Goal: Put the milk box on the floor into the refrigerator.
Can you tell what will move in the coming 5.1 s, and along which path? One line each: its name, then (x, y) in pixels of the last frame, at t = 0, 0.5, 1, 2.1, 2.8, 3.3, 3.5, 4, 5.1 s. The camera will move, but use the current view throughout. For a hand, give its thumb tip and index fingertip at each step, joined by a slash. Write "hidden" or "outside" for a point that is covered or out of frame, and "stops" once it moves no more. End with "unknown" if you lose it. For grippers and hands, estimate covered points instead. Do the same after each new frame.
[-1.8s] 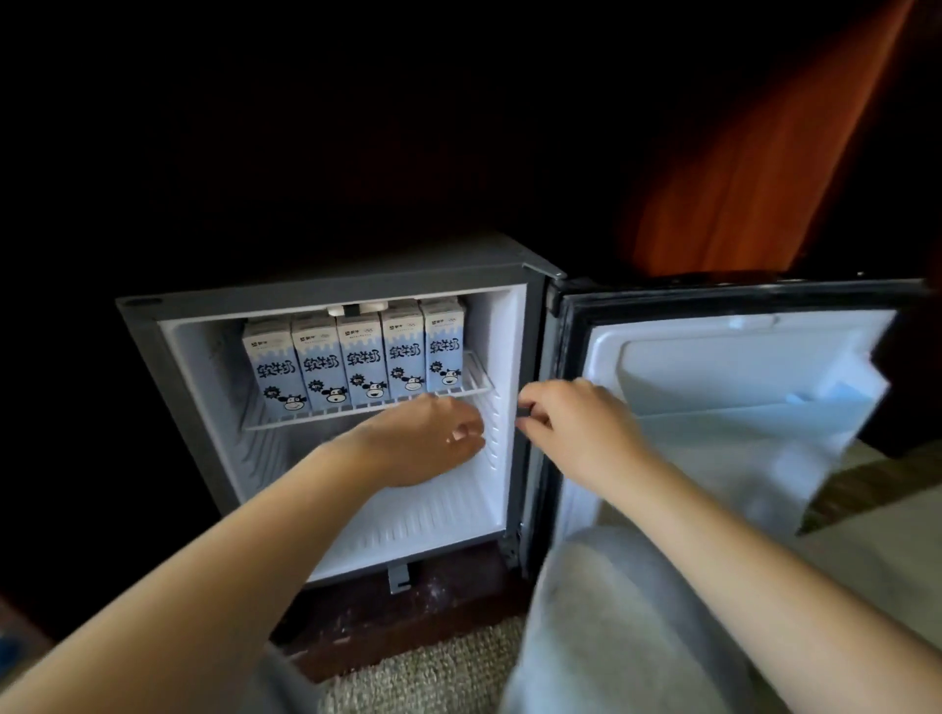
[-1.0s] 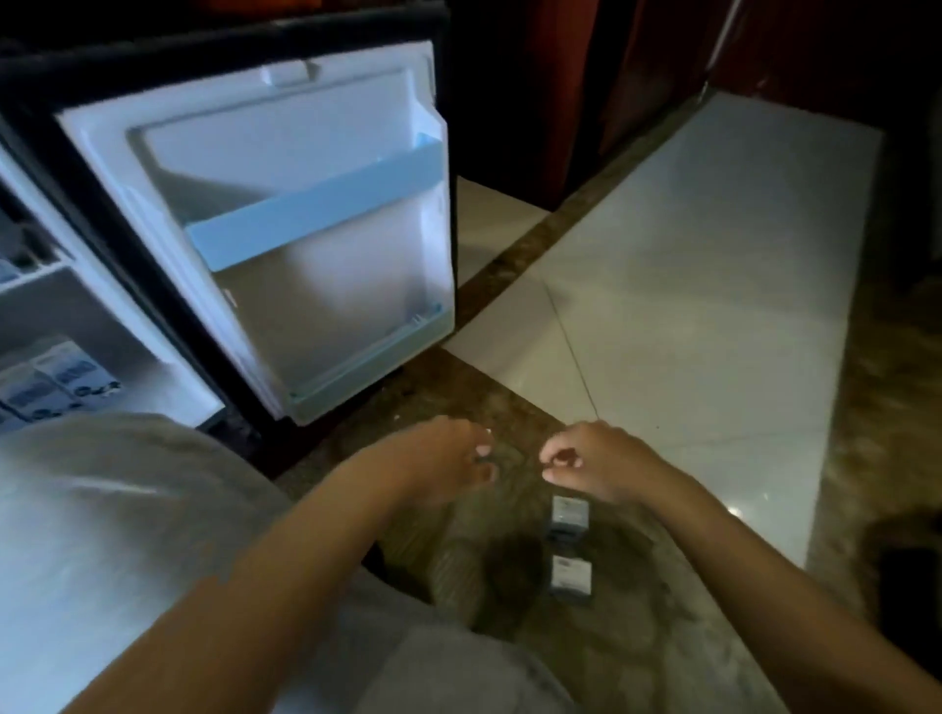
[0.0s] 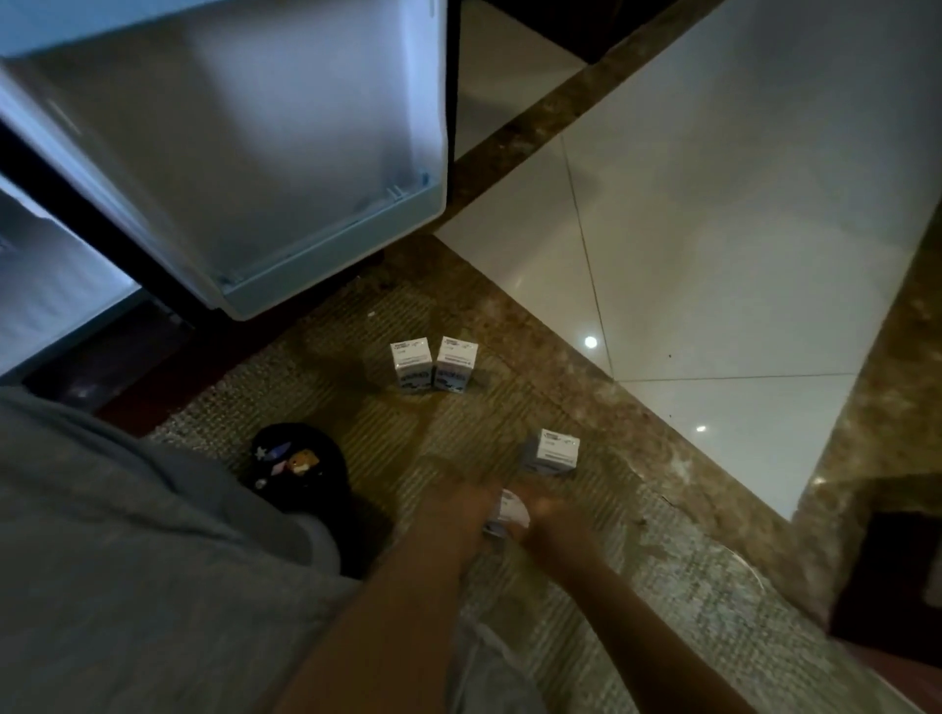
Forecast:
blue and white milk carton: (506, 514) (510, 512) (473, 493) hidden outside outside outside outside outside
blue and white milk carton: (553, 453) (549, 453) (536, 452) outside outside outside outside outside outside
left hand: (498, 515)/(495, 479) (495, 507)/(499, 475) (470, 478)/(472, 449) unknown
right hand: (503, 524)/(500, 497) (545, 496)/(549, 459) (520, 451)/(539, 425) unknown

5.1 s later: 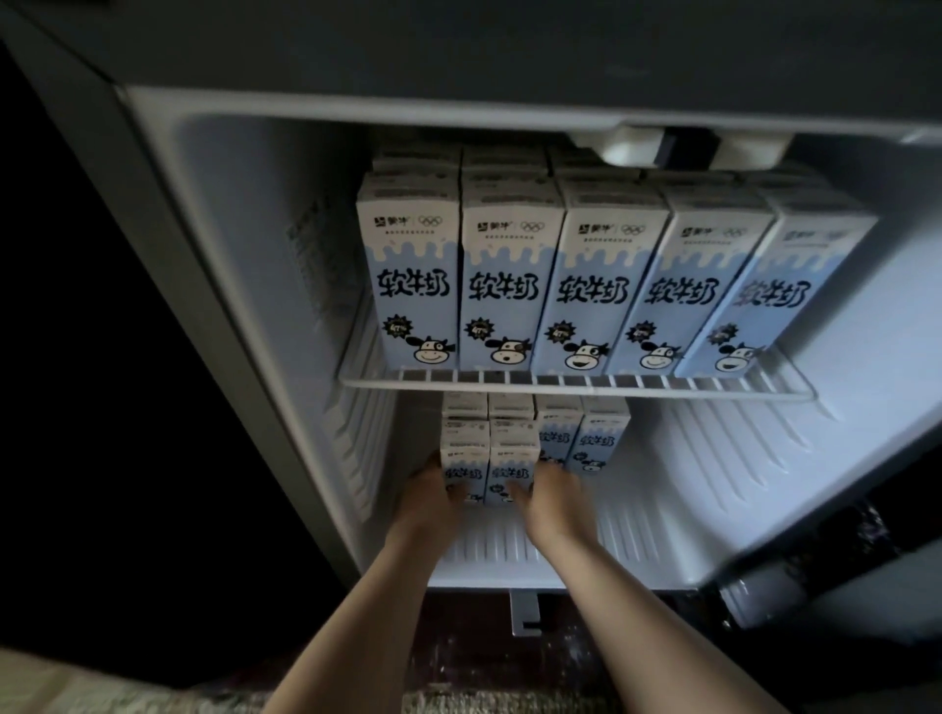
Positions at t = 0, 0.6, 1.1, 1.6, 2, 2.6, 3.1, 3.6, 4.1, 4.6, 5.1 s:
blue and white milk carton: outside outside outside outside outside outside outside outside outside (664, 608) (528, 531)
blue and white milk carton: outside outside outside outside outside outside outside outside hidden (939, 660) (637, 546)
left hand: (464, 483)/(459, 459) (547, 543)/(503, 550) unknown
right hand: (508, 474)/(518, 472) (588, 504)/(606, 512) unknown

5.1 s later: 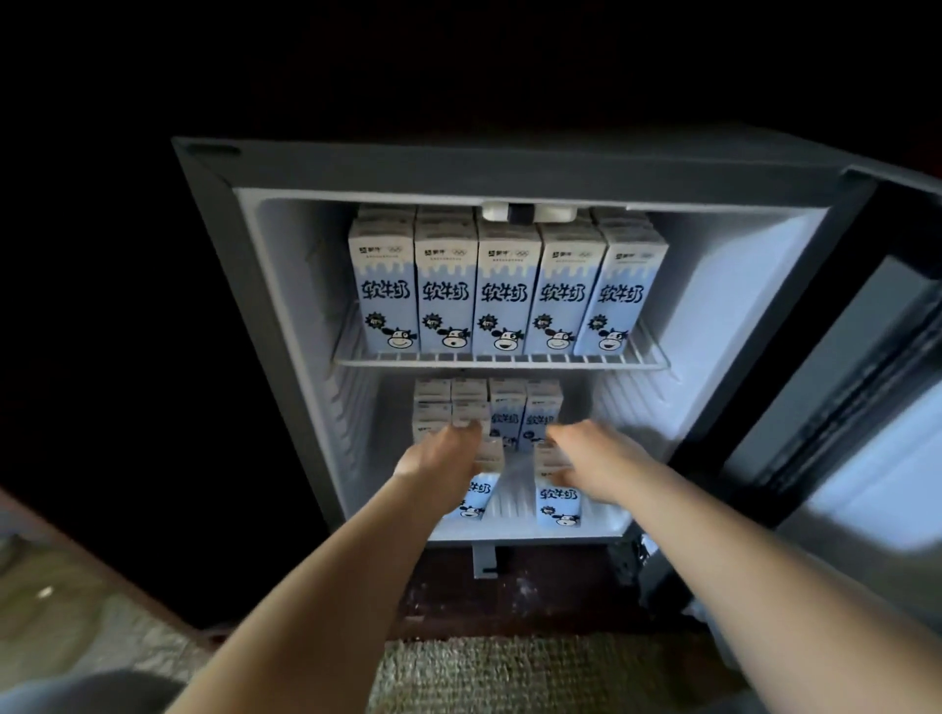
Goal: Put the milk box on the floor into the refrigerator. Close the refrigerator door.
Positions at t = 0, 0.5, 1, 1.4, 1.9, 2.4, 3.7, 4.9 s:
blue and white milk carton: (478, 478) (506, 472) (508, 470) (501, 474) (512, 470) (512, 451) (512, 440) hidden
blue and white milk carton: (558, 483) (541, 476) (545, 476) (543, 475) (553, 472) (552, 449) (545, 442) (545, 442)
left hand: (465, 462)/(473, 438) (499, 456)/(496, 423) (500, 466)/(487, 479) (488, 482)/(480, 492) (486, 483)/(487, 490) (484, 474)/(485, 479) (491, 496)/(470, 510) outside
right hand: (550, 480)/(544, 446) (549, 472)/(532, 431) (540, 480)/(545, 460) (536, 479)/(544, 462) (549, 483)/(564, 490) (547, 463)/(557, 468) (553, 492)/(583, 507) outside

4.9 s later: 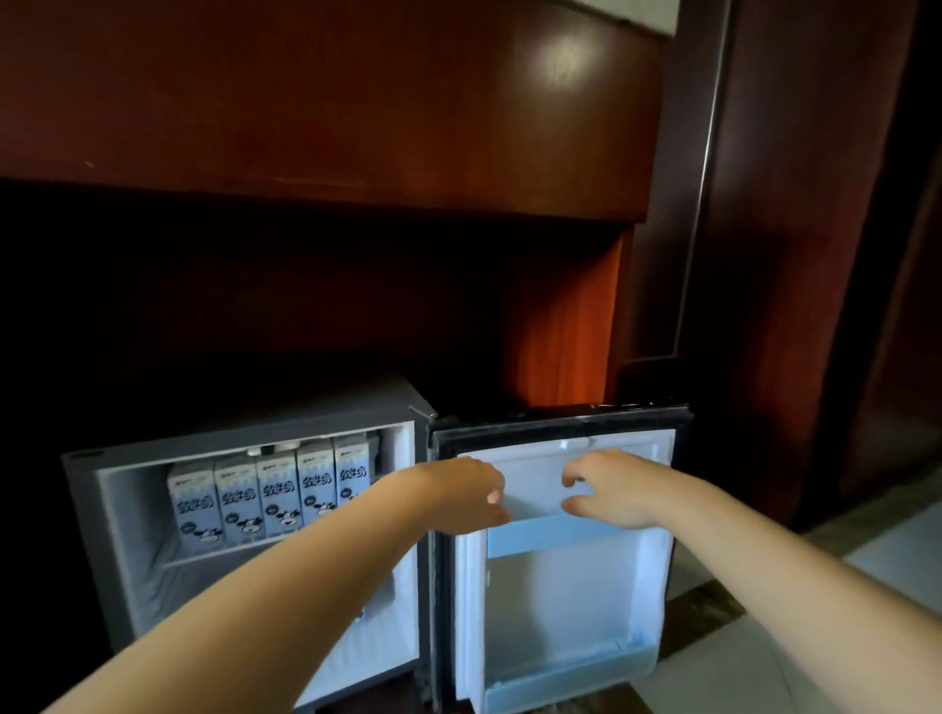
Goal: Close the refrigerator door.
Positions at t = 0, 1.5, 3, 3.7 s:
mini refrigerator door: (562, 562) (548, 654) (301, 609) (326, 591)
left hand: (511, 505)/(495, 495) (504, 487)/(474, 442) (146, 536)/(111, 475) (129, 482)/(137, 441)
right hand: (559, 500)/(561, 478) (556, 499)/(619, 545) (228, 498)/(224, 463) (217, 452)/(234, 454)

